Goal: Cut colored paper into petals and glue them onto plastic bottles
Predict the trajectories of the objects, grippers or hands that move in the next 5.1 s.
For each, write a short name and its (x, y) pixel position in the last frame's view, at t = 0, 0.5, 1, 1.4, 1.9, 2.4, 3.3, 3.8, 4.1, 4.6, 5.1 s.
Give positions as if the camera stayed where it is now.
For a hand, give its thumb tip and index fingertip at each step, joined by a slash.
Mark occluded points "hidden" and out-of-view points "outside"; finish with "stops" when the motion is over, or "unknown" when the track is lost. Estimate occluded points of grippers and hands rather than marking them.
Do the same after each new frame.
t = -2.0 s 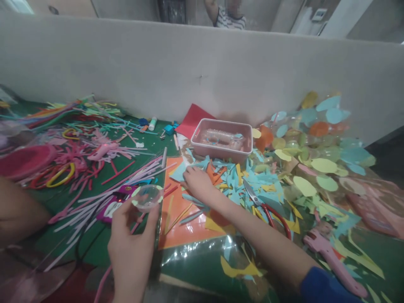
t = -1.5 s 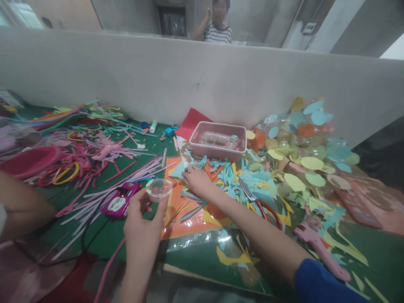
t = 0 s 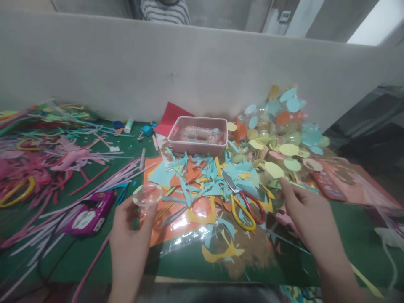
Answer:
clear plastic bottle piece: (148, 198) (178, 199) (234, 221) (239, 222) (229, 222) (224, 216) (243, 235) (257, 251) (262, 263) (263, 266) (252, 257)
light blue paper piece: hidden (248, 183) (253, 201) (248, 207) (239, 210) (233, 204) (244, 208) (283, 257) (282, 258) (279, 255) (267, 237)
left hand: (154, 204)/(141, 196) (185, 203)/(174, 198) (236, 229)/(222, 214) (241, 228)/(229, 214) (234, 221)/(226, 212) (230, 215)/(224, 205) unknown
right hand: (278, 181)/(279, 202) (253, 187)/(251, 191) (261, 201)/(251, 194) (259, 211)/(244, 204) (248, 224)/(234, 205) (234, 228)/(232, 191) (246, 218)/(238, 195) outside/(345, 281) outside/(294, 257) outside/(273, 252) (275, 280)/(257, 233)

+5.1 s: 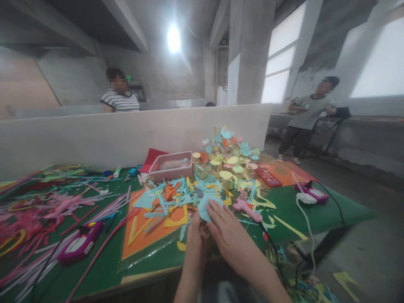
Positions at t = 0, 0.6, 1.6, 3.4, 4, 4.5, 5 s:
light blue paper piece: (209, 207) (188, 210) (180, 183) hidden (185, 179) (184, 179) (188, 181)
yellow-handled scissors: hidden (206, 204) (203, 200) (207, 192) stops
left hand: (203, 212)/(206, 208) (181, 210)/(178, 206) (181, 181)/(175, 180) unknown
right hand: (208, 223)/(204, 207) (214, 204)/(208, 201) (208, 205)/(208, 201) (197, 193)/(206, 196) (199, 195)/(207, 197) stops

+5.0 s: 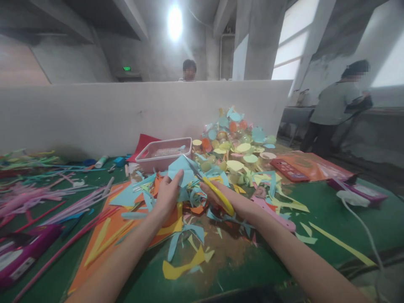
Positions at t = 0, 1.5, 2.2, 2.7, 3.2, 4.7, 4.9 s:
left hand: (187, 170)/(183, 175) (183, 169)/(180, 167) (182, 167)/(178, 165) (184, 171)/(178, 170) (182, 170)/(178, 170) (183, 170)/(181, 166) (182, 169)/(180, 167)

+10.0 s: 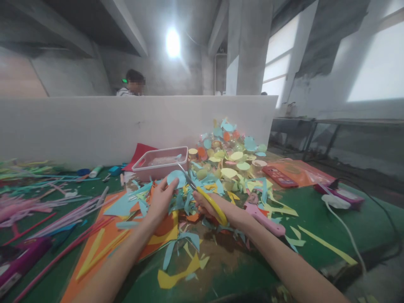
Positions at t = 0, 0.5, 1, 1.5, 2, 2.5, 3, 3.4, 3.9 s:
clear plastic bottle piece: hidden hidden (173, 185) (175, 185) (191, 190) (196, 189) (197, 189) (196, 190) (195, 194)
light blue paper piece: (176, 179) (176, 179) (172, 178) (175, 179) (188, 185) (194, 185) (196, 185) (195, 186) (194, 192)
yellow-handled scissors: (205, 195) (204, 197) (201, 203) (201, 203) (207, 214) stops
left hand: (179, 178)/(178, 177) (179, 177)/(177, 176) (177, 177)/(175, 175) (179, 177)/(178, 177) (190, 184)/(189, 180) (192, 184)/(194, 185) (192, 184)/(193, 187) (192, 185)/(194, 186) (186, 183)/(193, 186)
right hand: (189, 194)/(204, 209) (191, 194)/(208, 214) (204, 206)/(209, 203) (207, 206)/(212, 198) (191, 195)/(197, 185) (194, 193)/(195, 189) (196, 193)/(196, 190) (196, 193)/(196, 188) (198, 198)/(198, 190)

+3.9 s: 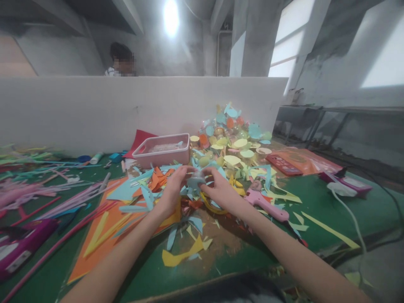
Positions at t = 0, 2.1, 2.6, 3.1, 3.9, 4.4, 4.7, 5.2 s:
clear plastic bottle piece: (196, 179) (200, 217) (201, 215) (201, 217) stops
light blue paper piece: (196, 178) (200, 220) (201, 217) (201, 219) (203, 219) stops
pink hot glue gun: (262, 202) (262, 202) (266, 195) (259, 198) (245, 203) stops
left hand: (187, 168)/(194, 172) (194, 183)/(192, 183) (199, 207)/(198, 197) (200, 223)/(196, 213) (202, 224)/(199, 214) stops

